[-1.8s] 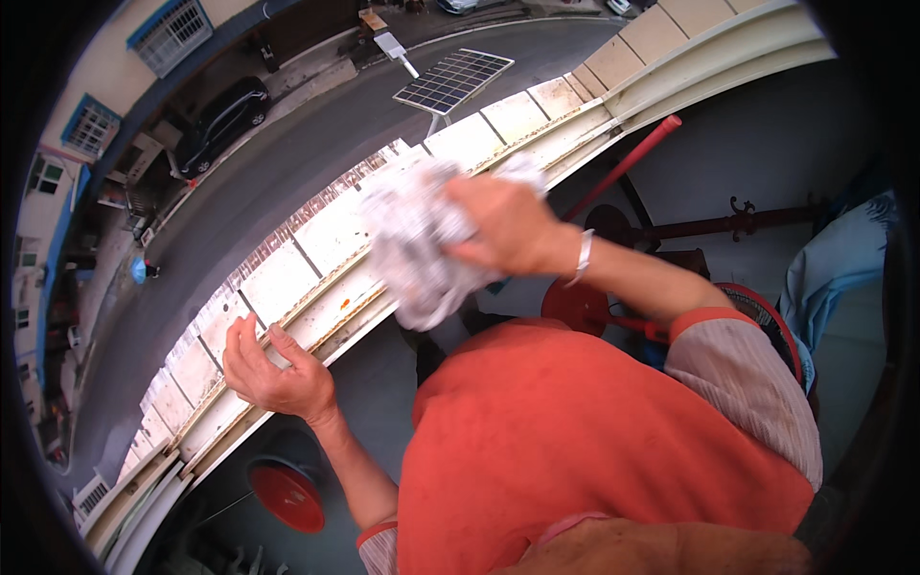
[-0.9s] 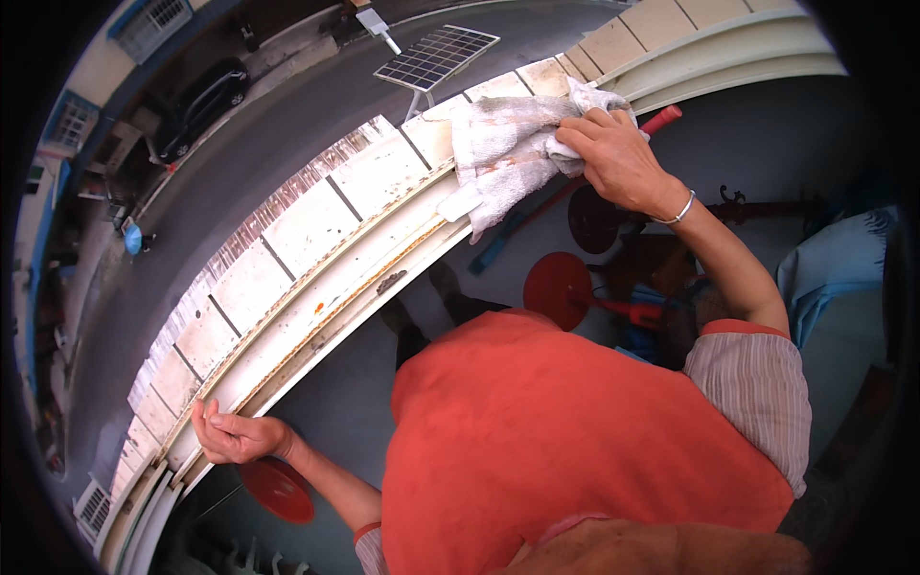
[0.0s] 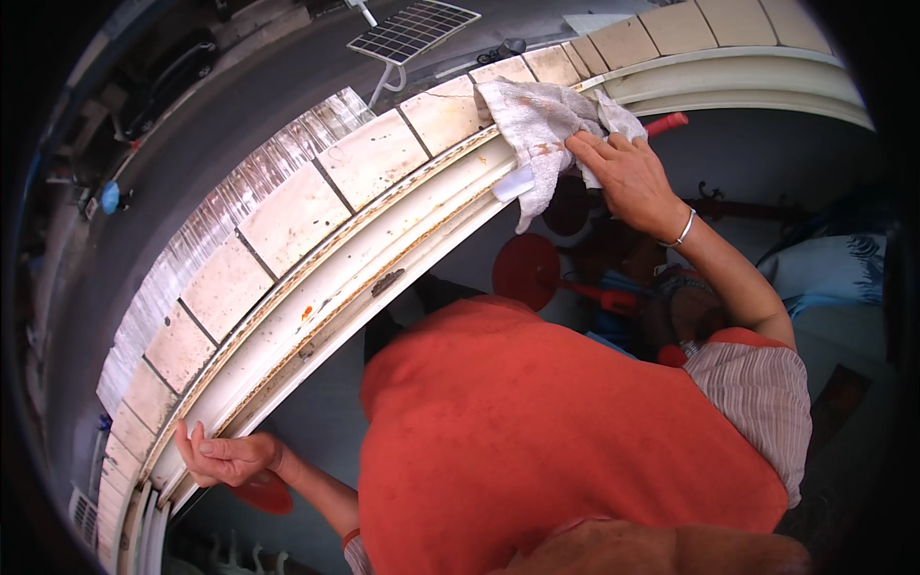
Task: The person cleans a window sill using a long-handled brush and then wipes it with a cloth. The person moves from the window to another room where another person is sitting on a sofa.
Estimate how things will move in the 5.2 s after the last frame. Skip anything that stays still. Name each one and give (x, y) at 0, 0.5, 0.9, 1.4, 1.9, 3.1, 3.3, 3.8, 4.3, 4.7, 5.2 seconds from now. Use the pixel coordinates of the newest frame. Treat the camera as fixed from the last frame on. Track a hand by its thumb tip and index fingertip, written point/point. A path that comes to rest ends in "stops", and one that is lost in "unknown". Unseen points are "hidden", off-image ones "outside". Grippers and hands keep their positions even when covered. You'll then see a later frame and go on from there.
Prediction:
stained white cloth: (546, 132) (486, 180) (269, 336) (337, 326) (259, 419) (339, 427) (355, 400) (214, 431) (209, 448) (228, 439) (226, 423)
left hand: (197, 446)/(190, 425) (199, 447)/(192, 420) (200, 463)/(175, 445) (370, 322)/(341, 319) (308, 437)/(286, 442) (410, 409)/(352, 359) (344, 440)/(322, 421) (164, 474)/(163, 495) (196, 466)/(179, 477) (196, 455)/(181, 469) (238, 428)/(220, 428)
right hand: (607, 170)/(574, 141) (499, 265)/(467, 225) (271, 449)/(262, 439) (420, 314)/(354, 325) (318, 395)/(240, 413) (336, 531)/(307, 516) (375, 323)/(336, 312) (251, 332)/(227, 319) (280, 389)/(261, 402) (334, 366)/(289, 377) (282, 410)/(215, 408)

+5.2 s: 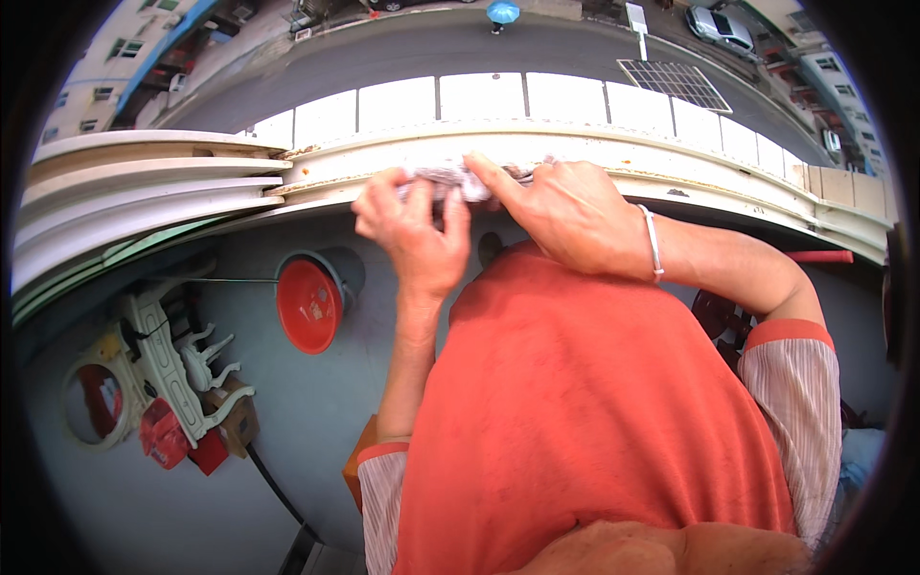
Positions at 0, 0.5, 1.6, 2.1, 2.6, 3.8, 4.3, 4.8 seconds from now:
stained white cloth: (460, 181) (579, 169) (586, 170) (573, 164) (456, 178) (454, 173) (486, 180) (542, 169)
left hand: (456, 198)/(436, 185) (569, 198)/(571, 149) (466, 172)/(471, 127) (485, 205)/(488, 173) (377, 138)/(382, 125) (369, 184)/(343, 138) (386, 226)/(365, 190) (496, 217)/(463, 169)
right hand: (531, 211)/(482, 155) (601, 192)/(591, 112) (695, 171)/(703, 125) (633, 251)/(612, 195) (458, 200)/(425, 107) (568, 166)/(553, 144) (551, 226)/(512, 189) (510, 245)/(459, 163)

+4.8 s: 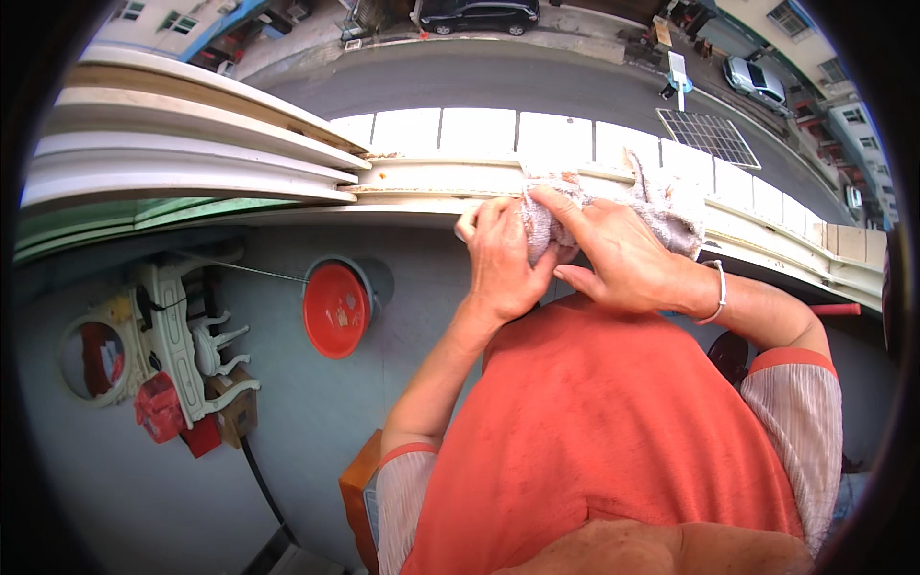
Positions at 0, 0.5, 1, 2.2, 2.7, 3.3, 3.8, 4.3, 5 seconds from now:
stained white cloth: (604, 208) (655, 166) (606, 81) (794, 285) (786, 244) (446, 142) (459, 158) (479, 168) (454, 167)
left hand: (555, 246)/(532, 199) (652, 195)/(645, 135) outside (722, 229)/(729, 180) (521, 214)/(521, 195) (416, 284)/(405, 269) (391, 293)/(387, 284) (355, 192)/(339, 205) (349, 173)/(304, 191)
right hand: (568, 273)/(537, 192) (668, 200)/(706, 114) (683, 143)/(712, 88) (805, 289)/(834, 270) (764, 243)/(769, 202) (415, 212)/(382, 160) (437, 171)/(418, 141) (441, 145)/(446, 152) (420, 154)/(429, 159)

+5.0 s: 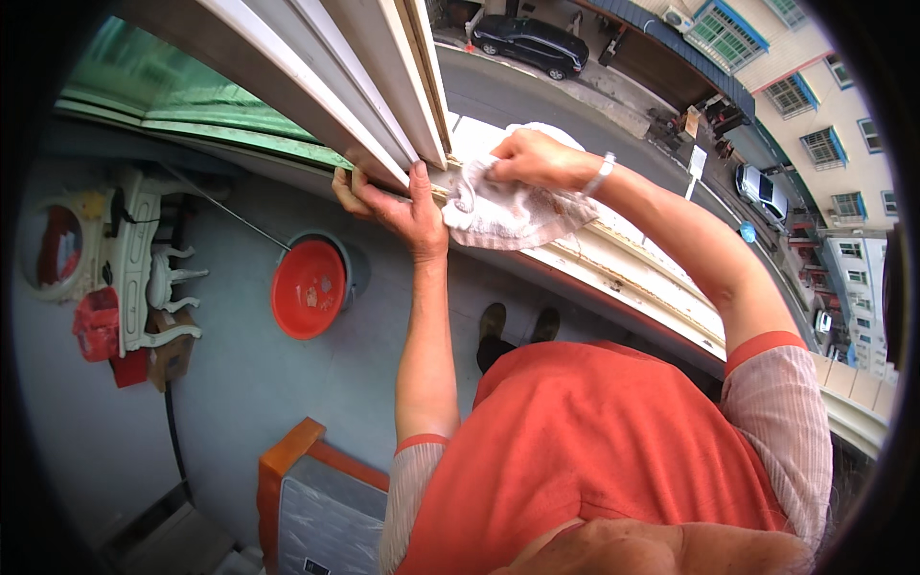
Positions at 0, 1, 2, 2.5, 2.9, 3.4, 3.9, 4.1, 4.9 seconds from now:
stained white cloth: (515, 198) (721, 307) (788, 343) (729, 299) (692, 307) (745, 330) (680, 275) (648, 252) (535, 169)
left hand: (420, 163)/(360, 159) (397, 174)/(336, 168) (358, 150)/(317, 149) (350, 148)/(310, 148) (336, 143)/(295, 146) (367, 154)/(318, 151) (377, 164)/(325, 161) (388, 162)/(333, 159) (403, 242)/(372, 230)
right hand: (489, 173)/(491, 180) (721, 323)/(720, 293) (787, 369)/(800, 353) (701, 338)/(723, 308) (713, 304)/(701, 284) (745, 361)/(777, 335) (687, 316)/(700, 276) (656, 298)/(664, 249) (537, 167)/(530, 123)

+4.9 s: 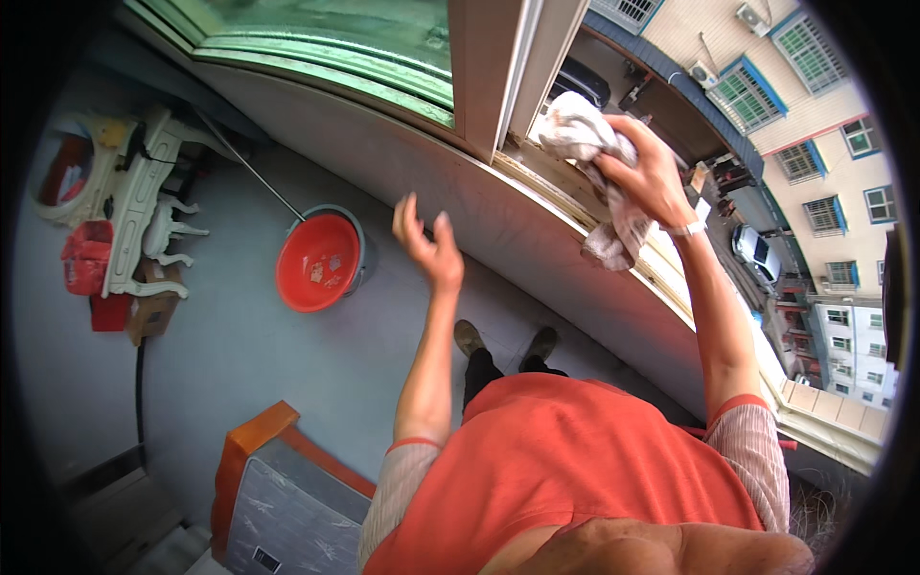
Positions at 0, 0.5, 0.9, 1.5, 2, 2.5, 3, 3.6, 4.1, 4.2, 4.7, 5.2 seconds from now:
stained white cloth: (592, 165) (522, 178) (522, 176) (627, 167) (536, 178) (207, 288) (175, 303) (116, 381) (121, 447) (122, 448) (132, 467) (148, 505)
left hand: (442, 220)/(414, 203) (438, 379)/(436, 381) (448, 409)/(451, 411) (375, 440)/(378, 440) (321, 424)/(327, 423) (249, 432)/(254, 429) (224, 419)/(229, 419) (120, 401)/(127, 379) (118, 440)/(119, 440) (118, 444)/(119, 441) (135, 472)/(133, 464) (146, 499)/(145, 498)
right hand: (595, 163)/(593, 126) (530, 180)/(513, 143) (543, 174)/(538, 141) (639, 167)/(654, 140) (546, 156)/(577, 138) (199, 262)/(206, 261) (164, 283)/(171, 289) (117, 378)/(119, 378) (121, 437)/(118, 446) (121, 437)/(115, 446) (128, 461)/(126, 470) (141, 478)/(145, 482)

